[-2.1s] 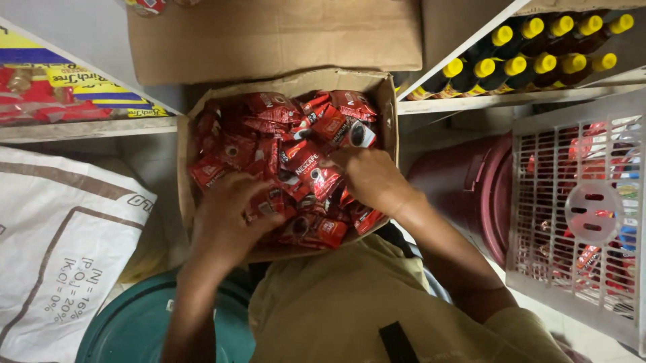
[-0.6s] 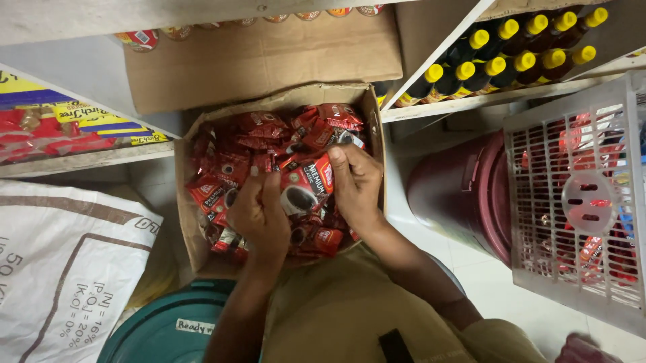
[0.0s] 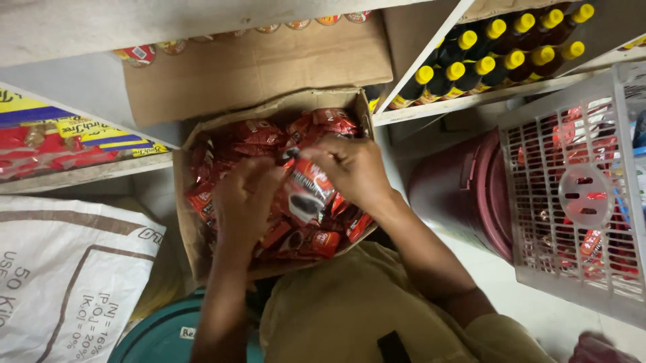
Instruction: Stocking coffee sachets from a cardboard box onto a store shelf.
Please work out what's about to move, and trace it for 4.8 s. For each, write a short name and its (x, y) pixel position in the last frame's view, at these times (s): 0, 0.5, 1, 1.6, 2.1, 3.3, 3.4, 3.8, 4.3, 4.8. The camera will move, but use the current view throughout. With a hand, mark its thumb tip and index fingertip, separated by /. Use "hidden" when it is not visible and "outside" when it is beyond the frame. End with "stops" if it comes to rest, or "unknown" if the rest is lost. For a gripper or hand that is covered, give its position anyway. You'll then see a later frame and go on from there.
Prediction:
red coffee sachet: (303, 190) (274, 170) (286, 166) (305, 168) (313, 166) (277, 146) (288, 147) (293, 146) outside outside
left hand: (274, 168)/(271, 162) (279, 164)/(271, 162) (303, 169)/(285, 159) (313, 175)/(292, 161) (327, 174)/(294, 158) (276, 153)/(267, 143) (290, 153)/(279, 142) (294, 154)/(283, 140) outside outside
right hand: (309, 150)/(309, 151) (328, 163)/(317, 162) (313, 177)/(307, 166) (328, 162)/(322, 171) (347, 142)/(339, 146) (307, 170)/(313, 168) (311, 163)/(320, 156) (327, 174)/(340, 149) (457, 71)/(492, 16) outside

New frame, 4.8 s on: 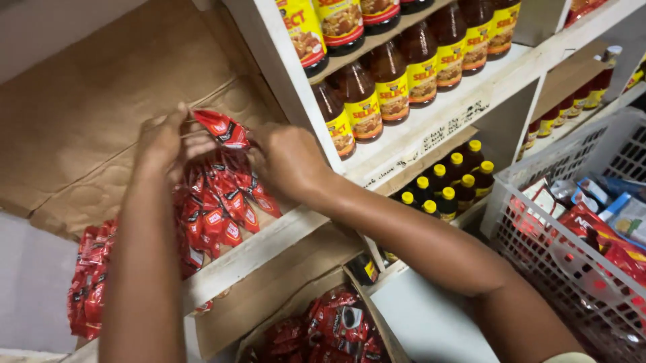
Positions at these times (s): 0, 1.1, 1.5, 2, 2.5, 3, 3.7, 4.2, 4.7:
red coffee sachet: (222, 129) (249, 149) (255, 156) (258, 152) (254, 152) (259, 157) hidden hidden hidden
left hand: (190, 108)/(200, 112) (244, 129)/(242, 130) (226, 134)/(235, 129) (250, 140)/(246, 130) (253, 138)/(243, 127) (243, 129)/(235, 125) (170, 296)/(196, 278) outside outside
right hand: (251, 152)/(251, 140) (252, 161)/(263, 154) (255, 142)/(256, 148) (253, 134)/(252, 150) (252, 140)/(248, 149) (263, 140)/(254, 146) (302, 239)/(295, 235) (342, 325)/(336, 324) (373, 305)/(369, 303)

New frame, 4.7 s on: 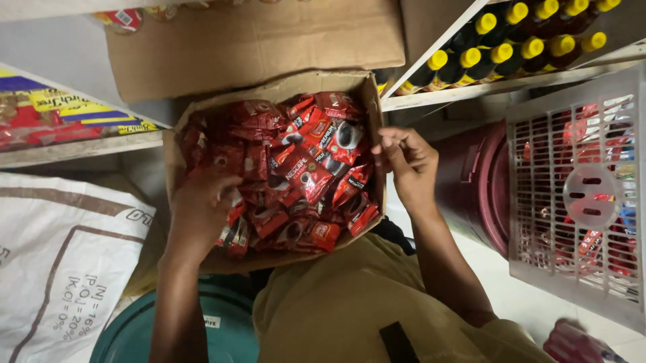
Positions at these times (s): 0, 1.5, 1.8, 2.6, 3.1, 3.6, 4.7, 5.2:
red coffee sachet: (231, 205) (292, 152) (302, 157) (308, 174) (318, 172) (314, 162) outside outside
left hand: (233, 197)/(239, 179) (248, 156)/(242, 149) (282, 170)/(272, 145) (321, 188)/(281, 144) (306, 176)/(296, 153) (267, 158)/(267, 153) outside outside
right hand: (386, 139)/(381, 134) (309, 168)/(306, 149) (320, 157)/(318, 154) (334, 141)/(344, 161) (354, 138)/(356, 159) (356, 152)/(353, 154) outside outside

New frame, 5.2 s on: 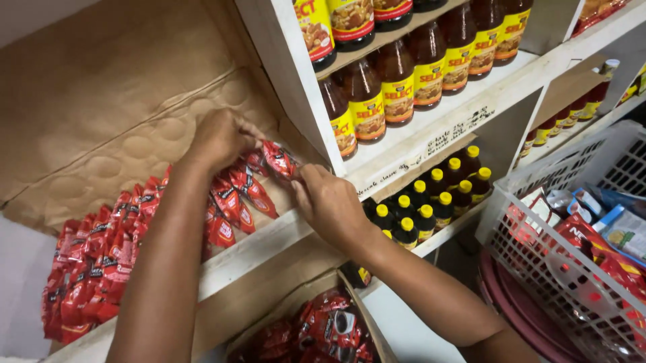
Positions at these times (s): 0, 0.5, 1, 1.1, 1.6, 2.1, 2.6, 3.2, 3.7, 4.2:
red coffee sachet: (278, 160) (266, 170) (263, 177) (263, 176) (265, 178) (279, 179) (269, 178) stops
left hand: (256, 145)/(259, 138) (246, 153)/(253, 148) (242, 156)/(250, 155) (240, 156)/(251, 155) (231, 151)/(250, 143) (219, 150)/(240, 133) (239, 283)/(245, 262) outside outside outside
right hand: (295, 184)/(304, 179) (278, 188)/(288, 179) (268, 201)/(281, 191) (267, 202)/(283, 191) (290, 197)/(283, 162) (299, 180)/(295, 167) (298, 257)/(277, 249) (299, 347)/(290, 341) outside/(309, 357) (299, 348)/(291, 332)

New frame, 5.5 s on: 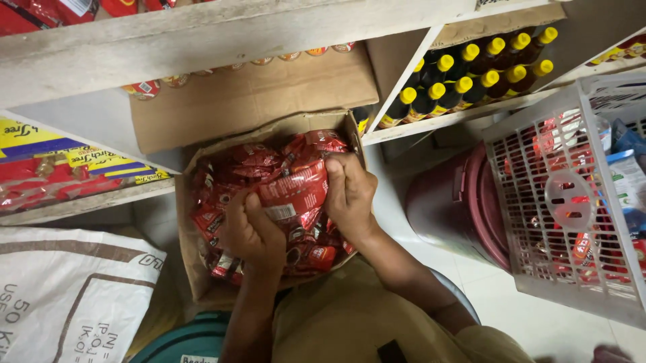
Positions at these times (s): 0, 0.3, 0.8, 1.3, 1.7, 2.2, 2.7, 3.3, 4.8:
red coffee sachet: (293, 195) (297, 182) (293, 182) (281, 169) (286, 168) (279, 181) (273, 201) (280, 211) (297, 150)
open cardboard box of sachets: (273, 207) (273, 207) (273, 207) (273, 207) (273, 207) (273, 207) (270, 207) (276, 205) (339, 146)
left hand: (248, 194)/(253, 187) (261, 184)/(269, 183) (297, 182)/(294, 167) (300, 177)/(279, 164) (295, 175)/(278, 163) (246, 183)/(250, 166) (185, 201)/(178, 205) (193, 204)/(193, 194) (250, 127)/(259, 126)
right hand: (330, 160)/(328, 165) (322, 147)/(321, 143) (319, 143)/(315, 132) (310, 191)/(305, 174) (314, 186)/(313, 182) (300, 209)/(303, 192) (293, 219)/(296, 207) (299, 227)/(304, 214) (343, 172)/(345, 180)

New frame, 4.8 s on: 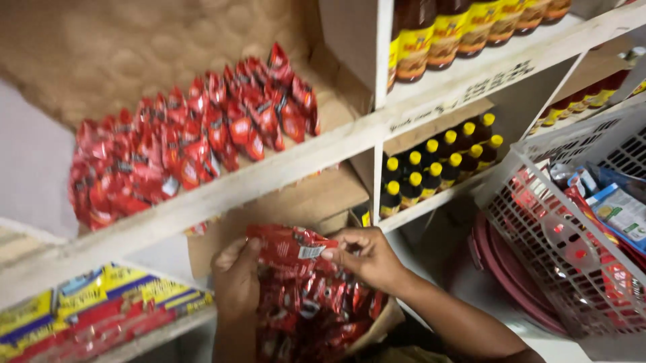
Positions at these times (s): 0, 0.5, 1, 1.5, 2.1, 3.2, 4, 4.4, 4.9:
red coffee sachet: (291, 247) (318, 90) (310, 30) (306, 50) (307, 59) hidden hidden hidden hidden
red coffee sachet: hidden hidden hidden hidden hidden hidden hidden (266, 335) (277, 309)
left hand: (257, 241)/(264, 239) (267, 74)/(271, 61) (290, 2)/outside (289, 22)/(293, 23) (294, 29)/(285, 31) (135, 165)/(171, 127) (272, 302)/(272, 292) (266, 350)/(258, 324) (268, 319)/(263, 302)
right hand: (326, 253)/(330, 259) (367, 107)/(369, 97) (329, 76)/(334, 56) (326, 72)/(329, 55) (323, 74)/(320, 58) (327, 86)/(324, 70) (327, 287)/(321, 280) (322, 331)/(315, 318) (306, 299)/(299, 282)

